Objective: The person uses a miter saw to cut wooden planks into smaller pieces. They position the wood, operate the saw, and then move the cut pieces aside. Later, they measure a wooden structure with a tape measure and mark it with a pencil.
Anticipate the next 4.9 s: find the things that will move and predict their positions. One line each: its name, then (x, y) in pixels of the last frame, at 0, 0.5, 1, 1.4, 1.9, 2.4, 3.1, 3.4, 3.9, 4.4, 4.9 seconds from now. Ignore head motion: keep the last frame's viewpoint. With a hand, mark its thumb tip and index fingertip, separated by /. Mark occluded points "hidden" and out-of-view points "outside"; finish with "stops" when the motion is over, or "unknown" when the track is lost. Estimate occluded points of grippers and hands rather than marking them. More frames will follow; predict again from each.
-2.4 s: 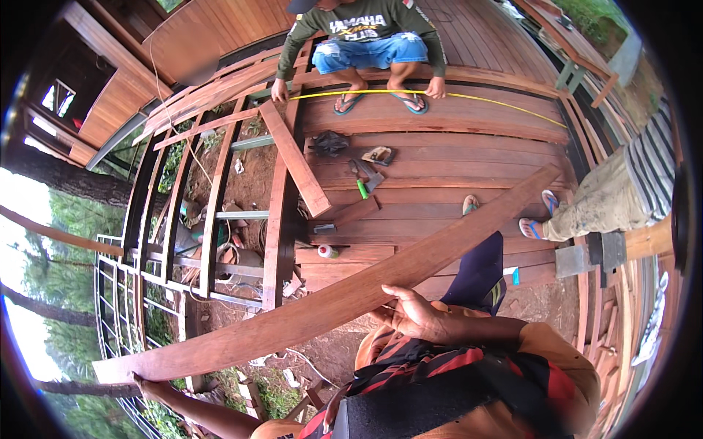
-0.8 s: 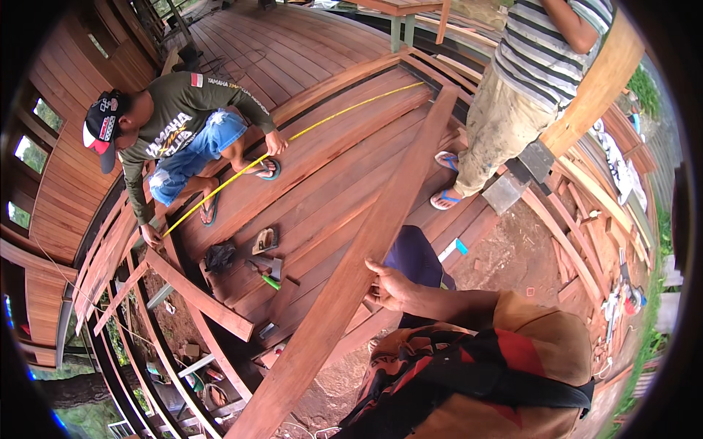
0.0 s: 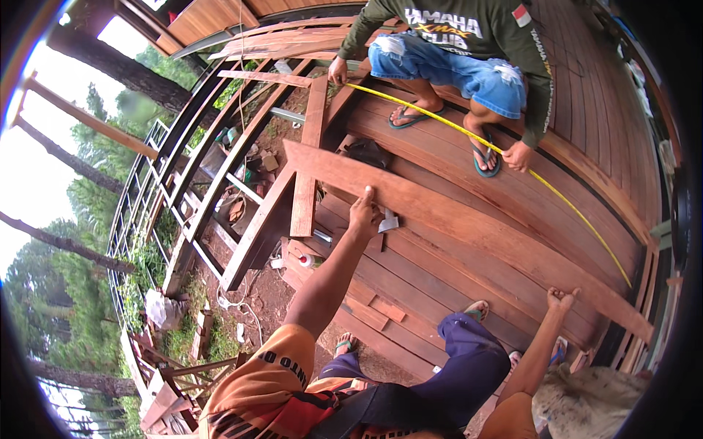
long reddish wooden plank: (461, 222) (504, 192) stops
left hand: (365, 185)/(368, 198) (390, 182)/(398, 187) (315, 290)/(325, 291) (314, 304)/(323, 306) (311, 320)/(316, 324) (290, 323)/(292, 329) (276, 331)/(276, 338) (279, 324)/(278, 329) (292, 319)/(292, 325) (294, 321)/(294, 327) (291, 316)/(294, 323)
right hand: (580, 287)/(568, 282) (578, 260)/(567, 255) (562, 234)/(551, 227) (553, 241)/(539, 241) (462, 341)/(467, 337) (399, 375)/(407, 374) (390, 369)/(398, 367) (384, 393)/(394, 393) (391, 408)/(406, 410) (382, 408)/(411, 410) (380, 407)/(403, 408)

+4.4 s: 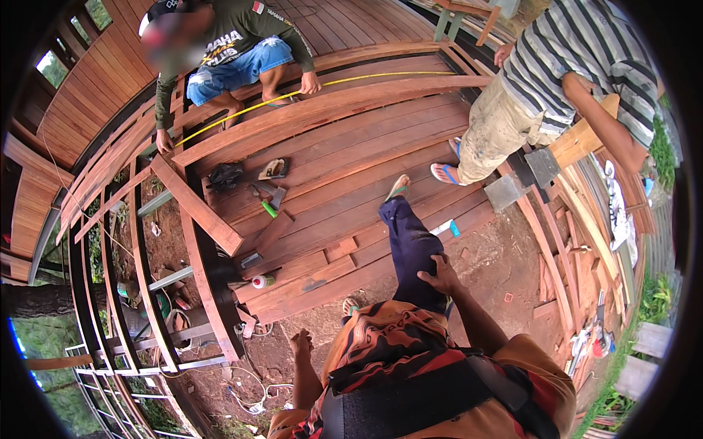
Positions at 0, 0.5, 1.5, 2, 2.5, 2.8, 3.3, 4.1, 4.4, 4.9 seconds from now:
left hand: (303, 328)/(308, 332) (296, 328)/(305, 330) (315, 330)/(318, 330) (316, 322)/(319, 323) stops
right hand: (419, 275)/(433, 255) (416, 276)/(427, 261) (431, 258)/(438, 250) (435, 246)/(440, 242) (436, 242)/(442, 238) (434, 236)/(439, 234) (419, 233)/(423, 229) (421, 235)/(424, 231) (423, 239)/(424, 234) (421, 240)/(422, 236)

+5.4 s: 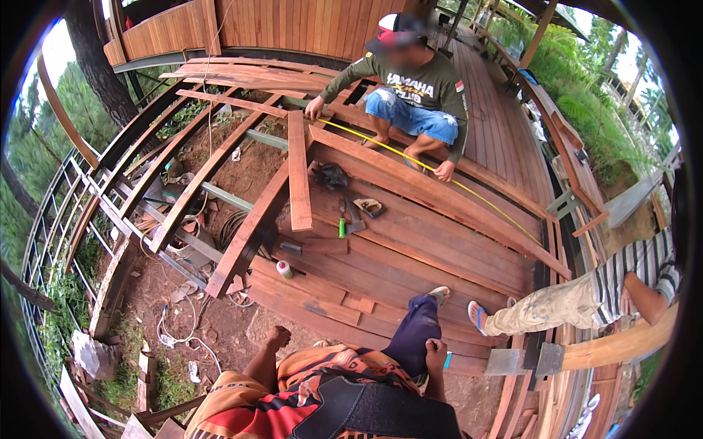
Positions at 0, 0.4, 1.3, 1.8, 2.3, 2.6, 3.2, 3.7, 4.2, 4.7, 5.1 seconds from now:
yellow tape measure: (434, 170) (434, 170) (434, 170) (434, 170) (434, 170) (475, 208) (484, 205) (447, 188) (451, 185) (460, 194) (455, 197)
left hand: (290, 333)/(290, 335) (288, 335)/(289, 337) (283, 330)/(283, 332) (327, 320)/(327, 323) (447, 247)/(443, 243) (472, 220)/(469, 210) (477, 222)/(471, 213) (479, 218)/(472, 214) (479, 215)/(474, 210) (490, 221)/(487, 219) (484, 224)/(481, 219)
right hand: (427, 343)/(429, 341) (425, 343)/(427, 342) (417, 356)/(420, 356) (495, 310)/(492, 311) (520, 227)/(514, 235) (533, 227)/(528, 226) (545, 246)/(542, 242) (544, 238)/(542, 237) (549, 239)/(547, 237) (564, 255)/(563, 253) (562, 255)/(562, 254)

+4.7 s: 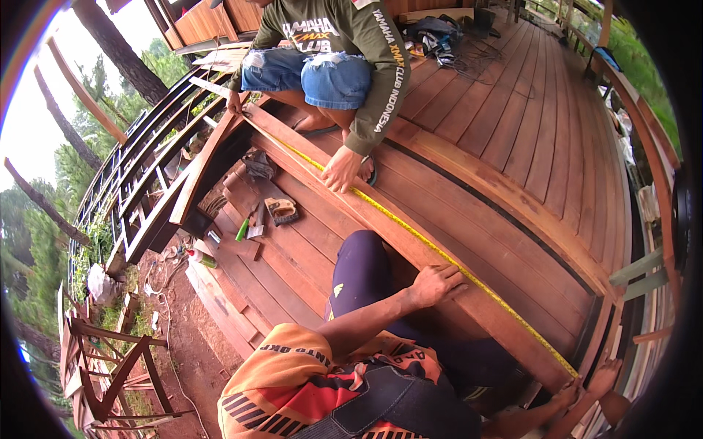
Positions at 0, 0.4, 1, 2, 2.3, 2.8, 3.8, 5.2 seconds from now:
yellow tape measure: (390, 215) (378, 220) (381, 227) (496, 341) (457, 308) (467, 315) (550, 389) (561, 396)
left hand: (465, 284)/(457, 278) (454, 285)/(450, 272) (440, 292)/(447, 274) (484, 337)/(501, 325) (496, 355)/(523, 338) (505, 384)/(556, 338) (551, 383)/(550, 379) (549, 383)/(548, 381)
right hand: (606, 372)/(607, 366) (602, 372)/(604, 367) (594, 382)/(596, 378) (555, 393)/(554, 396) (558, 403)/(559, 406) (517, 373)/(525, 365) (560, 397)/(560, 394) (556, 398)/(555, 396)

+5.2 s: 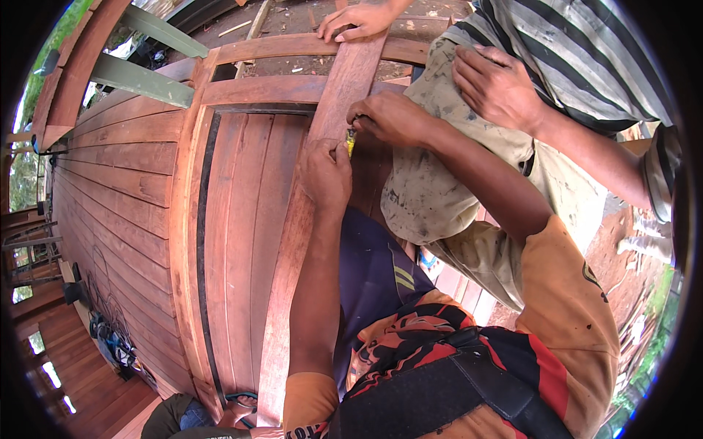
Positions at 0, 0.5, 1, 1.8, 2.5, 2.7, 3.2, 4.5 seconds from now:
yellow tape measure: (350, 143) (349, 148) (277, 358) outside outside outside hidden hidden
left hand: (342, 148)/(340, 149) (341, 145)/(335, 146) (351, 168)/(327, 159) (363, 403)/(365, 397) outside outside outside outside/(497, 436)
right hand: (360, 123)/(359, 123) (359, 125)/(357, 123) (363, 78)/(363, 67) (301, 415)/(289, 406) (266, 402)/(267, 397) (279, 390)/(286, 375) outside (530, 377)/(527, 374)

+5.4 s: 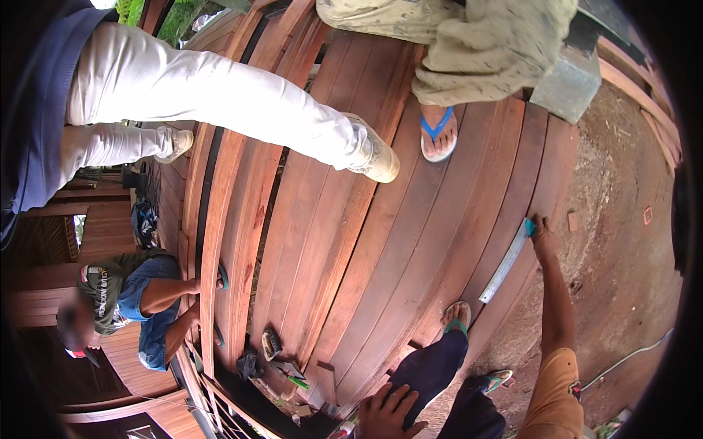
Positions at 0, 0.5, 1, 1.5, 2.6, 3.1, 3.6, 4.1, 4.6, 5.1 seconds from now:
steel try square with teal handle: (509, 259) (475, 254) (308, 93) (301, 18) outside outside outside outside outside outside
left hand: (422, 424)/(414, 392) (424, 400)/(416, 378) (251, 127)/(238, 125) (276, 103)/(258, 111) outside (296, 6)/(288, 2) (322, 11)/outside (303, 1)/outside stops
right hand: (532, 235)/(536, 212) (509, 263)/(522, 261) (354, 89)/(355, 106) (315, 25)/(317, 36) outside (331, 1)/outside outside outside (327, 0)/outside (333, 6)/(320, 1)

